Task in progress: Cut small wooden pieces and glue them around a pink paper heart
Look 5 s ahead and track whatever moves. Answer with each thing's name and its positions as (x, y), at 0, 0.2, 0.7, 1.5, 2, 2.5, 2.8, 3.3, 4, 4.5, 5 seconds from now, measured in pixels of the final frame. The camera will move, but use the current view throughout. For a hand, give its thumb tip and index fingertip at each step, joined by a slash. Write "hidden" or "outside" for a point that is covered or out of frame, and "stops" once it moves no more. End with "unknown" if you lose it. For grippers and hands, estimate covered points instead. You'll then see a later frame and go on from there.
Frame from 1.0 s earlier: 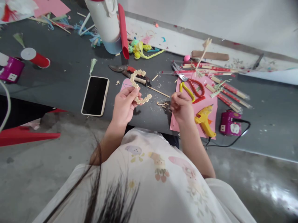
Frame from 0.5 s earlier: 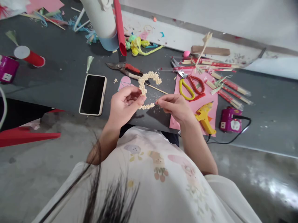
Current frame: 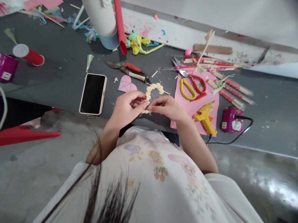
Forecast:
curved heart border of glued wooden pieces: (149, 97) (149, 100) (149, 99) (141, 91) (143, 92) (145, 93) (145, 95) (146, 98) (151, 101) stops
left hand: (148, 103)/(146, 100) (149, 105)/(148, 102) (149, 104)/(147, 101) (145, 94)/(140, 94) (147, 95)/(141, 95) (149, 97)/(144, 96) (149, 97)/(144, 97) (149, 102)/(145, 101) (149, 103)/(148, 104) (150, 105)/(149, 103) (151, 101)/(151, 103)
right hand: (147, 109)/(149, 111) (148, 111)/(148, 113) (145, 111)/(151, 112) (147, 100)/(149, 103) (143, 102)/(143, 103) (150, 100)/(151, 101) (180, 82)/(183, 85) (166, 89)/(168, 92) (158, 89)/(158, 94) (159, 90)/(158, 94) (165, 82)/(164, 96)

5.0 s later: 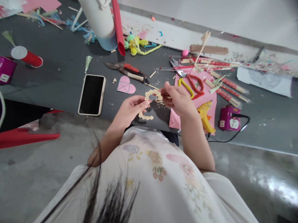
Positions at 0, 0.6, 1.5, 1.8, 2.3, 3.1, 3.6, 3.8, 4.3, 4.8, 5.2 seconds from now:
curved heart border of glued wooden pieces: (148, 102) (149, 104) (148, 104) (148, 104) (146, 103) (143, 100) (143, 101) (143, 102) (145, 103) (146, 105) (146, 108)
left hand: (150, 101)/(149, 102) (153, 101)/(151, 106) (152, 103)/(150, 103) (151, 103)/(150, 104) (150, 101)/(149, 103) (149, 99)/(146, 99) (147, 100)/(145, 101) (146, 102)/(144, 102) (148, 104)/(146, 103) (149, 106)/(147, 106) (150, 109)/(148, 110)
right hand: (163, 82)/(162, 96) (151, 98)/(150, 98) (150, 97)/(152, 100) (150, 97)/(152, 101) (152, 94)/(155, 98) (156, 103)/(155, 98) (168, 88)/(169, 90) (166, 89)/(166, 91) (156, 96)/(156, 97) (158, 94)/(161, 98) (170, 81)/(175, 91)

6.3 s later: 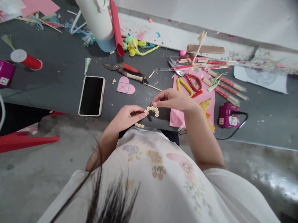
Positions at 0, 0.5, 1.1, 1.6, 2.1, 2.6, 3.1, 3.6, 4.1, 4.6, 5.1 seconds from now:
curved heart border of glued wooden pieces: (147, 113) (146, 113) (142, 108) (143, 106) (131, 108) (104, 114) (99, 116) (100, 116) (99, 114) (98, 109) (109, 102)
pink paper heart: (125, 86) (125, 86) (125, 86) (125, 86) (125, 86) (121, 86) (120, 86) (120, 85) (121, 85) (121, 107) (123, 108)
left hand: (150, 115)/(147, 116) (149, 115)/(147, 116) (144, 106)/(144, 109) (146, 106)/(145, 108) (132, 108)/(133, 110) (104, 113)/(107, 113) (100, 116)/(103, 117) (99, 116)/(103, 117) (98, 113)/(100, 113) (98, 108)/(101, 109) (110, 101)/(112, 103)
right hand: (153, 105)/(153, 106) (156, 98)/(158, 100) (160, 97)/(164, 100) (150, 95)/(152, 102) (140, 88)/(141, 93) (117, 93)/(124, 88) (118, 92)/(123, 88) (120, 88)/(124, 87) (123, 87)/(127, 88) (128, 114)/(129, 112) (138, 97)/(140, 102)

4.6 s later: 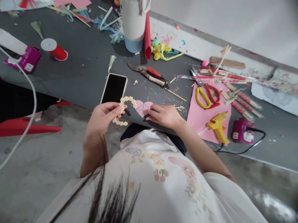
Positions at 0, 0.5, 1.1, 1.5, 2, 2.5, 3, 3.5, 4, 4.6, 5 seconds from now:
curved heart border of glued wooden pieces: (122, 108) (133, 101) (143, 105) (145, 105) (146, 103) (144, 101) (144, 102) (144, 102) (144, 103) (146, 104) (146, 104)
left hand: (123, 107)/(124, 107) (135, 101)/(135, 103) (145, 105)/(143, 108) (146, 103)/(149, 103) (144, 103)/(145, 102) (145, 116)/(148, 114) (145, 116)/(147, 115) (142, 109)/(137, 96) (144, 109)/(137, 98) stops
right hand: (148, 116)/(147, 113) (161, 100)/(160, 106) (160, 102)/(156, 101) (161, 104)/(157, 104) (156, 103)/(152, 103) (149, 105)/(148, 104) (149, 105)/(147, 104) (148, 105)/(146, 104) (147, 105)/(146, 105) (152, 106)/(152, 102) (154, 107)/(154, 106)

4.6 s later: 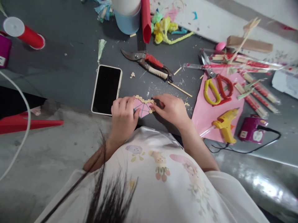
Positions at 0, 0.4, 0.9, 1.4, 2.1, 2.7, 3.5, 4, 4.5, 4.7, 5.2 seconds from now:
left hand: (141, 109)/(136, 98) (141, 109)/(136, 98) (141, 111)/(132, 99) (142, 113)/(135, 101) (142, 113)/(134, 102) (142, 113)/(134, 102) (141, 113)/(134, 102) (142, 113)/(134, 102) (141, 114)/(134, 103) stops
right hand: (152, 104)/(152, 99) (154, 105)/(154, 103) (154, 110)/(156, 104) (155, 113)/(158, 103) (152, 113)/(156, 102) stops

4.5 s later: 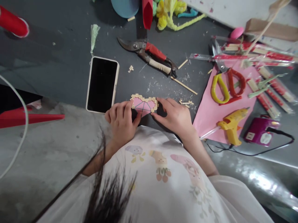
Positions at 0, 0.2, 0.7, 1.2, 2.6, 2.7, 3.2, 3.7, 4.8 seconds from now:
small cluster of wooden pieces: hidden hidden hidden hidden hidden hidden (166, 131) (165, 135) (155, 135)
left hand: (140, 113)/(133, 101) (139, 113)/(133, 101) (139, 113)/(132, 103) (139, 113)/(133, 103) (140, 127)/(144, 124) (144, 131)/(147, 128) (159, 137)/(164, 133) (162, 139)/(164, 135) (158, 138)/(154, 135)
right hand: (154, 112)/(157, 99) (154, 112)/(157, 99) (154, 113)/(156, 100) (154, 112)/(156, 100) (179, 110)/(168, 103) (186, 107)/(170, 105) (184, 116)/(159, 114) (187, 127)/(159, 121) (159, 137)/(154, 134)

